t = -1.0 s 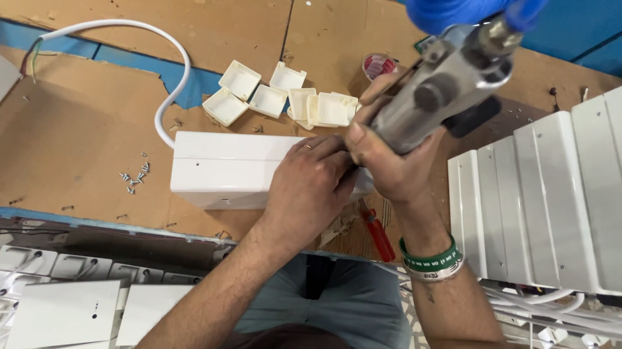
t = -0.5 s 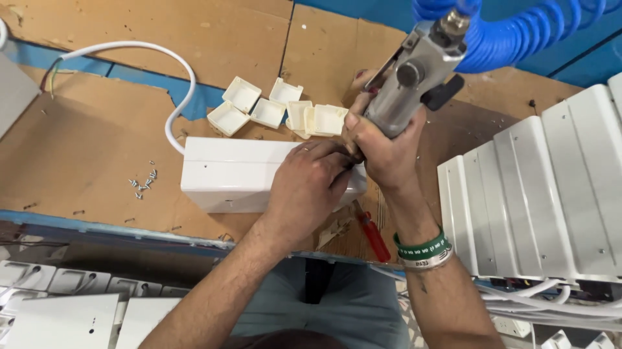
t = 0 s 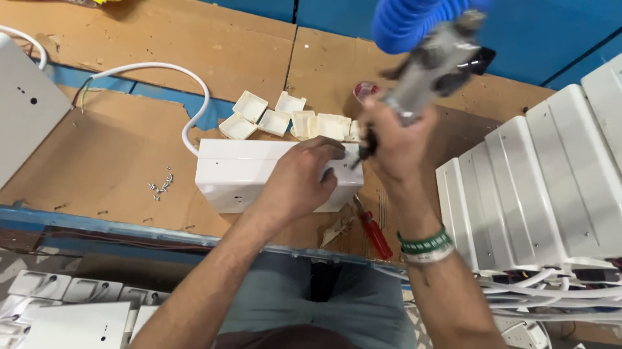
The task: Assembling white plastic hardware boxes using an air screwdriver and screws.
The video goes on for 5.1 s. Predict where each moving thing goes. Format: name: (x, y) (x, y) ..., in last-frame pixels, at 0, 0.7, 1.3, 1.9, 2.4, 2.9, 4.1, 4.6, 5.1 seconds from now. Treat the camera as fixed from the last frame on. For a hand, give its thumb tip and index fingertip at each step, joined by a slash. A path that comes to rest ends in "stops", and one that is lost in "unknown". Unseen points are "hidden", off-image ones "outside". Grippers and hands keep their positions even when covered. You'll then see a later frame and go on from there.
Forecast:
silver air screwdriver with blue coiled hose: (426, 78) (482, 163) (441, 170) (445, 177) (372, 154) (498, 174) (505, 186) (473, 191) (453, 175)
small metal screw: hidden hidden hidden hidden hidden hidden hidden (354, 241) (338, 228)
left hand: (332, 172)/(341, 155) (327, 180)/(336, 168) (330, 185)/(346, 160) (259, 175)/(260, 168) (162, 188)/(156, 180) (160, 180)/(159, 174) (333, 247)/(339, 241) (341, 245)/(347, 240) (334, 240)/(332, 229)
right hand: (375, 103)/(381, 93) (443, 167)/(446, 148) (411, 178)/(412, 162) (415, 183)/(416, 170) (439, 185)/(439, 171) (442, 191)/(445, 168) (448, 196)/(448, 166) (446, 187)/(444, 163) (425, 176)/(424, 153)

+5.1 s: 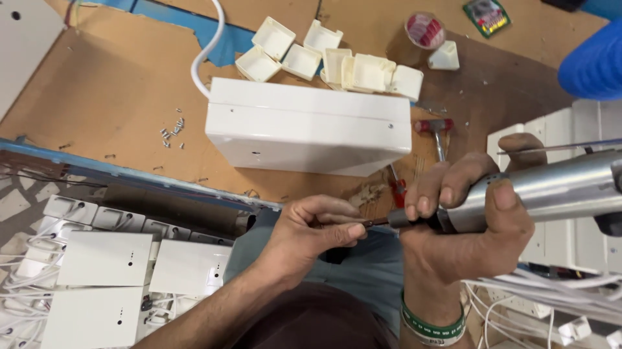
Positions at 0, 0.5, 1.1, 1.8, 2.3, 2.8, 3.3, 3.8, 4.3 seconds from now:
silver air screwdriver with blue coiled hose: (544, 192) (405, 106) outside outside outside outside outside outside outside
small metal screw: (363, 224) (283, 180) (152, 108) (180, 109) (181, 108) (182, 111) (184, 111) (181, 108) (192, 112)
left hand: (355, 230)/(354, 216) (279, 183)/(264, 161) (181, 125)/(130, 64) (194, 113)/(142, 76) (198, 112)/(142, 76) (198, 112)/(142, 76) (198, 111)/(139, 73) (200, 112)/(135, 71) (200, 122)/(144, 79)
right hand: (504, 188)/(502, 149) (331, 117)/(358, 63) outside (135, 25)/outside (123, 36)/outside (131, 43)/outside (135, 48)/outside (127, 45)/outside outside/(239, 8)

